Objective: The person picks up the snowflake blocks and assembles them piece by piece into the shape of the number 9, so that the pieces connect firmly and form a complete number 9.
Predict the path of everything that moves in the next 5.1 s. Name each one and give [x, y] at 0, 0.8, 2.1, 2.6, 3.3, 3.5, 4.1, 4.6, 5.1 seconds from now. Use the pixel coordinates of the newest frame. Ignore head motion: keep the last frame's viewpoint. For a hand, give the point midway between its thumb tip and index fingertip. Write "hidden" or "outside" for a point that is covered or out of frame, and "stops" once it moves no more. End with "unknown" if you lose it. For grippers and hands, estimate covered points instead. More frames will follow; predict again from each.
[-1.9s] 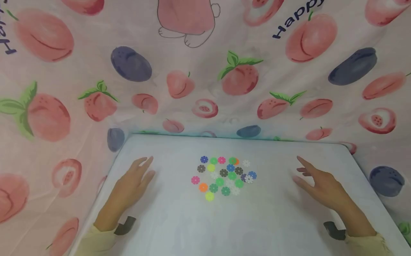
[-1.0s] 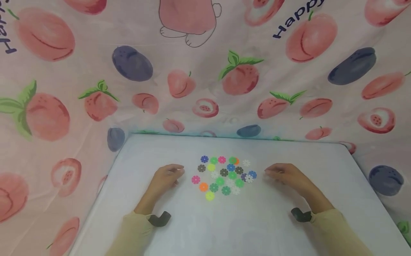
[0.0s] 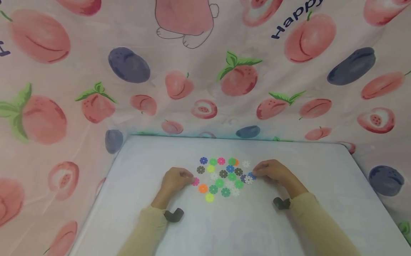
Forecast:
pink snowflake block: [195, 181] [195, 182] [204, 177] [212, 176] [215, 176] [216, 177] [216, 177] stops
blue snowflake block: [252, 176] [252, 178] [243, 174] [233, 174] [226, 174] [224, 175] stops
left hand: [194, 178] [195, 181] [203, 176] [211, 174] [215, 174] [215, 174] [216, 174] stops
right hand: [254, 172] [256, 177] [247, 173] [236, 173] [230, 176] [229, 177] [228, 178] stops

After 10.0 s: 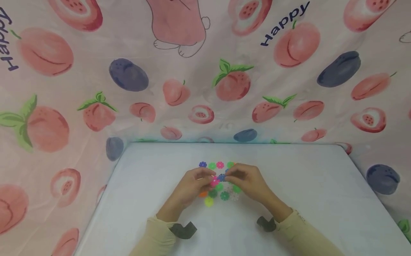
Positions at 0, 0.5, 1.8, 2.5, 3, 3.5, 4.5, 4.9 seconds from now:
blue snowflake block: [222, 178] [222, 179] [213, 181] [212, 180] [213, 182] [219, 182] stops
white snowflake block: hidden hidden [244, 182] [243, 183] [233, 181] [228, 183] [224, 184] [224, 184]
left hand: [215, 177] [218, 179] [215, 185] [210, 185] [213, 187] [216, 186] stops
right hand: [225, 178] [226, 179] [249, 178] [247, 180] [236, 180] [231, 181] [227, 182] [227, 183]

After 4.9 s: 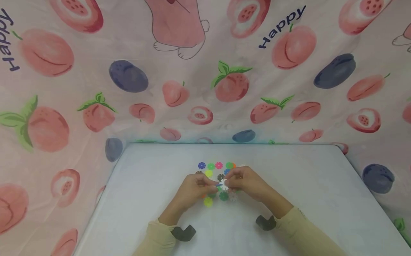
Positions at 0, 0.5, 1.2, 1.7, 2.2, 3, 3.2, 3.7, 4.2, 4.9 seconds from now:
pink snowflake block: hidden hidden [206, 186] hidden hidden [201, 192] [200, 193] [202, 193] stops
white snowflake block: [223, 184] [223, 184] [221, 185] [219, 183] [212, 182] [210, 183] [209, 182] [211, 182] stops
purple snowflake block: hidden hidden hidden hidden hidden [241, 182] [241, 182] [233, 181] [224, 180] [220, 180]
left hand: [218, 188] [216, 187] [216, 188] [216, 181] [213, 180] [209, 182] [209, 183] [211, 182] [213, 178] [214, 178]
right hand: [226, 183] [226, 182] [225, 182] [228, 178] [238, 178] [241, 182] [242, 182] [234, 181] [227, 182] [224, 184]

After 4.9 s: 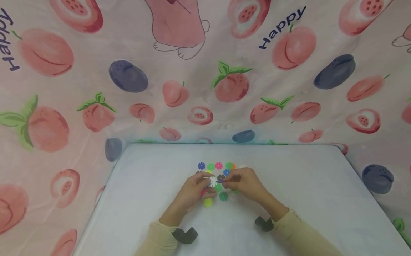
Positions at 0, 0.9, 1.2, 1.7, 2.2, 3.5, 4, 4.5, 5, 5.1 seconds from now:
white snowflake block: [213, 181] [213, 185] [212, 185] hidden hidden hidden [206, 182] [208, 188] stops
green snowflake block: [236, 189] [236, 189] [236, 189] [236, 189] [236, 189] [230, 184] [224, 183] [222, 184] stops
right hand: [223, 184] [222, 183] [222, 183] [234, 177] [237, 185] [234, 185] [229, 181] [226, 182] stops

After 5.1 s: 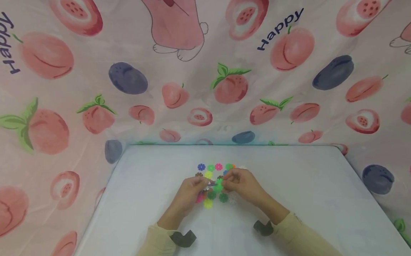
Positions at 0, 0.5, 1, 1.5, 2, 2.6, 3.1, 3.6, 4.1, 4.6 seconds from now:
pink snowflake block: [200, 198] [199, 203] [200, 202] [199, 204] [200, 208] stops
green snowflake block: [229, 182] [229, 182] [229, 182] [229, 182] [229, 182] [229, 183] [223, 183] [220, 183] stops
right hand: [223, 183] [220, 182] [225, 177] [232, 180] [232, 181] [232, 181] [227, 182] [226, 184] stops

